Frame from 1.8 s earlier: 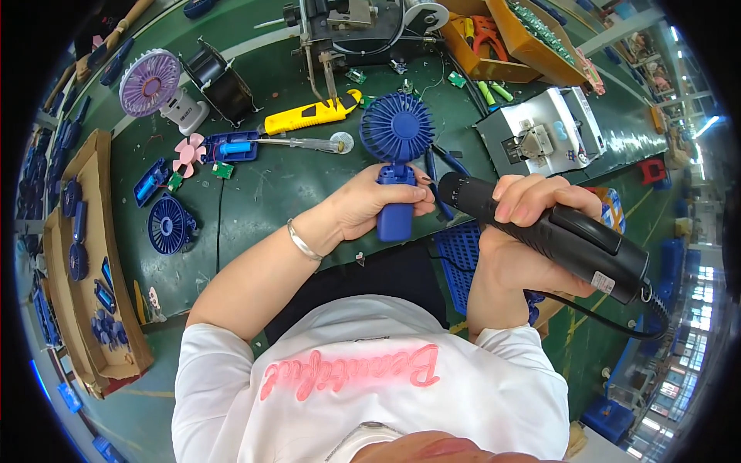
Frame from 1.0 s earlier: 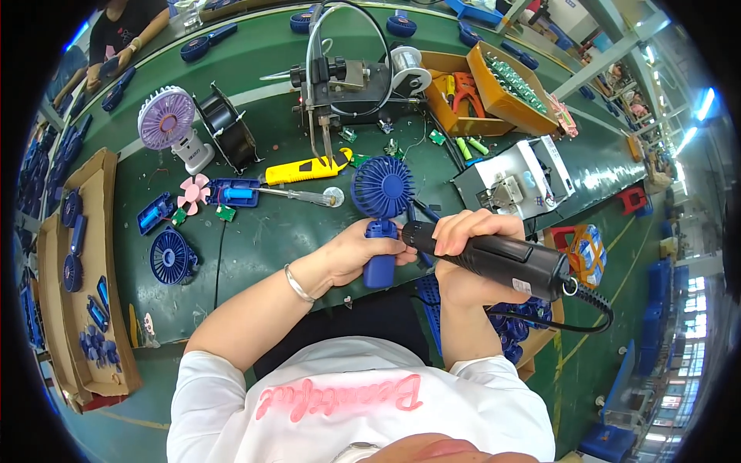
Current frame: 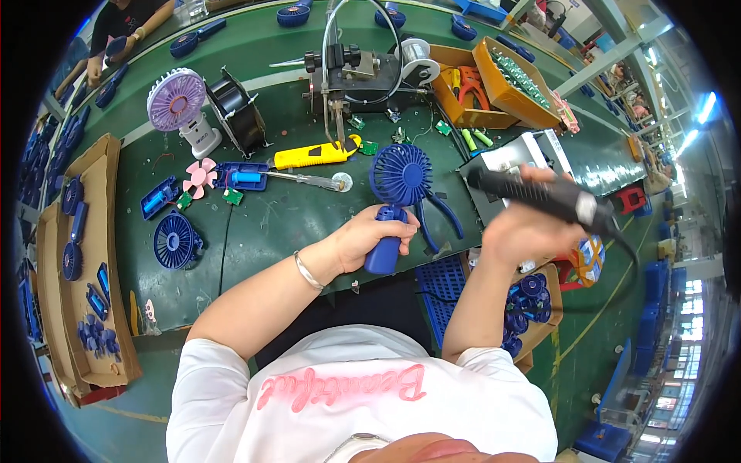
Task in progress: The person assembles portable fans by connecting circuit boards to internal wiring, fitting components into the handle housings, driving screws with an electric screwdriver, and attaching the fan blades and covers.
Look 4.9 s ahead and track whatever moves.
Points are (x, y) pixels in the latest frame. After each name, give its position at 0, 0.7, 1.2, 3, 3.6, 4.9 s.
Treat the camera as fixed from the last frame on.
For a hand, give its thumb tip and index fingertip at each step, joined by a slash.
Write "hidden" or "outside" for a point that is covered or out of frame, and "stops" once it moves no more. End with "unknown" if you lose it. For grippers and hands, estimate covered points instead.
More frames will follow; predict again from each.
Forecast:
blue handheld fan: (396, 201) (429, 214) (419, 217) (134, 78) stops
black electric screwdriver: (542, 197) (458, 172) (460, 193) stops
left hand: (414, 230)/(416, 226) (418, 273)/(438, 235) (415, 282)/(418, 231) (111, 226)/(112, 238) (91, 187)/(69, 191) (62, 197)/(57, 206)
right hand: (587, 233)/(565, 180) (449, 184)/(434, 188) (408, 201)/(410, 198) (401, 218)/(403, 223) (401, 218)/(406, 227) (380, 228)/(388, 231)

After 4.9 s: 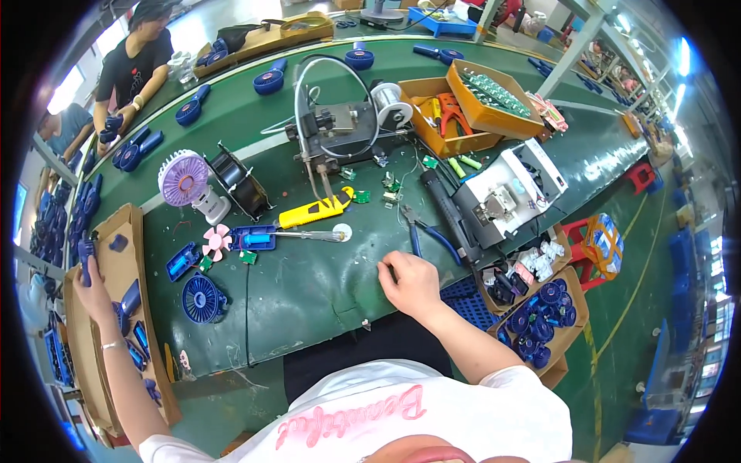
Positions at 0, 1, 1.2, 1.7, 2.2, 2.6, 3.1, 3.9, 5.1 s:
blue fan with exposed circuit board and battery: (87, 257) (297, 331) (298, 341) (329, 348) (325, 351) (310, 349) (310, 345) (326, 342) (329, 394)
left hand: (91, 259)/(86, 266) (240, 317)/(289, 287) (242, 325)/(289, 289) (290, 352)/(278, 308) (300, 353)/(281, 315) (283, 342)/(275, 308) (284, 338)/(275, 304) (336, 359)/(297, 312) (312, 341)/(330, 310)
right hand: (383, 266)/(391, 268) (366, 336)/(361, 302) (370, 336)/(363, 300) (361, 354)/(358, 328) (369, 339)/(373, 317) (373, 337)/(379, 313) (378, 337)/(387, 322) (389, 326)/(408, 315) (372, 405)/(341, 356)

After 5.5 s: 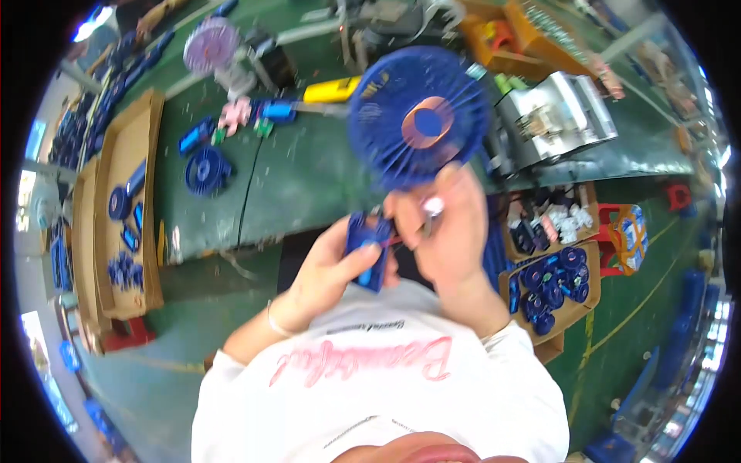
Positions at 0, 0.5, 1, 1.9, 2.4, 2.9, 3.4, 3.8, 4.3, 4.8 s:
blue fan with exposed circuit board and battery: (419, 118) (460, 120) (459, 126) (287, 181) (296, 178) (305, 183) (313, 186) (325, 189) (400, 237) (574, 271)
left hand: (377, 250)/(384, 230) (371, 235)/(381, 218) (339, 205)/(377, 190) (276, 193)/(298, 168) (296, 201)/(293, 172) (303, 211)/(297, 178) (321, 217)/(303, 187) (333, 217)/(309, 185) (352, 217)/(355, 190) (375, 223)/(377, 201)
right hand: (460, 162)/(413, 171) (467, 160)/(437, 175) (470, 164)/(436, 169) (382, 219)/(394, 191) (385, 227)/(403, 201) (391, 230)/(410, 203) (398, 230)/(417, 203) (405, 232)/(421, 210) (487, 247)/(473, 256) (563, 269)/(571, 275)

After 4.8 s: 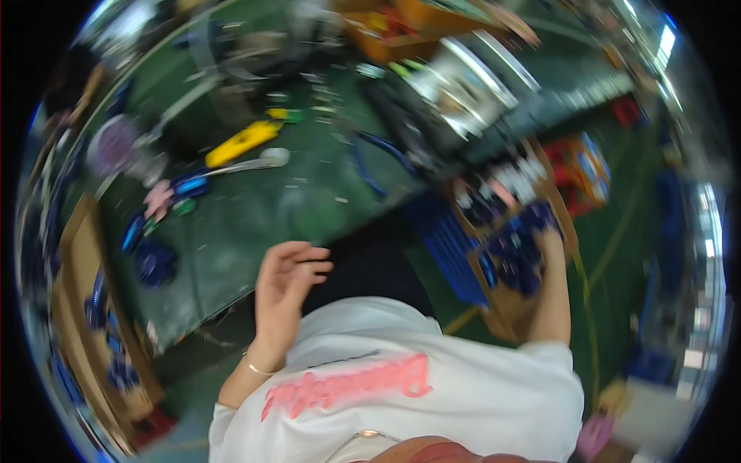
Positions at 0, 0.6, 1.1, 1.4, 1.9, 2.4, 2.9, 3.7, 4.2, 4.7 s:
blue handheld fan: (96, 306) (96, 306) (93, 303) (70, 268) (318, 153) (327, 154) (336, 155) (322, 157) (329, 162) (340, 151)
round blue front fan grille: (93, 322) (93, 322) (87, 310) (53, 254) (318, 121) (331, 129) (348, 136) (325, 125) (340, 139) (368, 139)
left hand: (306, 272)/(302, 248) (108, 281)/(104, 274) (85, 288)/(91, 282) (102, 288)/(75, 277) (325, 194)/(331, 164) (325, 190)/(335, 165) (338, 204)/(333, 164) (320, 194)/(338, 170) (328, 205)/(338, 172) (334, 208)/(333, 176)
right hand: (526, 222)/(536, 224) (504, 209)/(513, 210) (408, 260)/(413, 250) (376, 258)/(371, 255) (333, 196)/(333, 185) (341, 202)/(338, 191) (340, 201)/(334, 187) (325, 199)/(337, 190) (341, 200)/(340, 177) (370, 169)/(423, 117)

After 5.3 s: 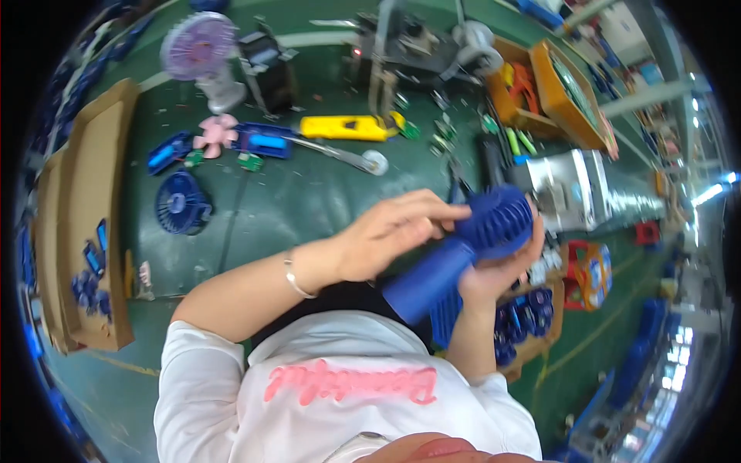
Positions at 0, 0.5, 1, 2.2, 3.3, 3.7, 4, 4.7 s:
blue handheld fan: (465, 245) (432, 218) (416, 204) (425, 276) (414, 238) (410, 227) (408, 233) (395, 216)
round blue front fan grille: (505, 227) (459, 232) (427, 240) (443, 166) stops
blue fan blade: hidden hidden hidden hidden (519, 267) (511, 265) (509, 265) (500, 259)
left hand: (439, 251)/(466, 209) (441, 260)/(457, 202) (415, 220)/(441, 206) (434, 289)/(457, 214) (450, 271)/(463, 205) (444, 257)/(458, 210) (444, 265)/(461, 202) (437, 232)/(435, 212)
right hand: (464, 240)/(537, 215) (432, 248)/(473, 202) (419, 243)/(453, 208) (420, 255)/(435, 220) (532, 291)/(527, 241) (523, 288)/(512, 234) (517, 289)/(514, 236) (513, 279)/(502, 227)

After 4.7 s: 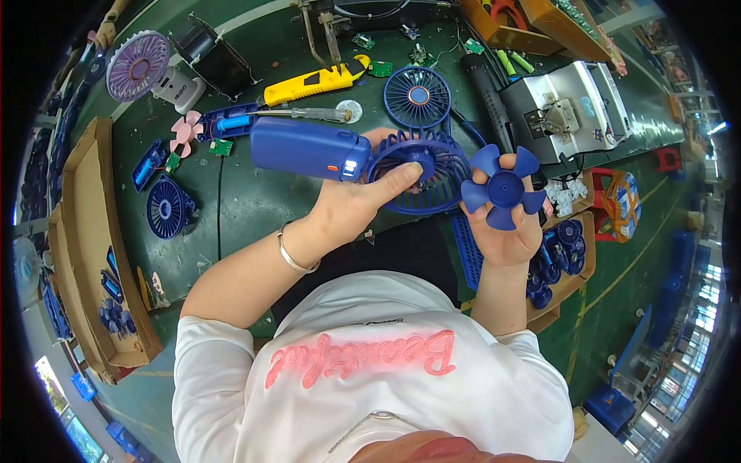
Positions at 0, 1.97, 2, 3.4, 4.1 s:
blue handheld fan: (368, 162) (367, 161) (367, 161) (359, 160) (435, 211)
blue fan blade: (504, 189) (490, 182) (490, 182) (468, 84) (449, 77)
left hand: (419, 170)/(416, 148) (409, 170)/(403, 150) (409, 171)/(403, 150) (406, 155)/(391, 130) (428, 175)/(453, 189)
right hand: (523, 212)/(499, 151) (497, 206)/(491, 151) (496, 206)/(491, 152) (464, 118)/(476, 86) (493, 149)/(472, 135)

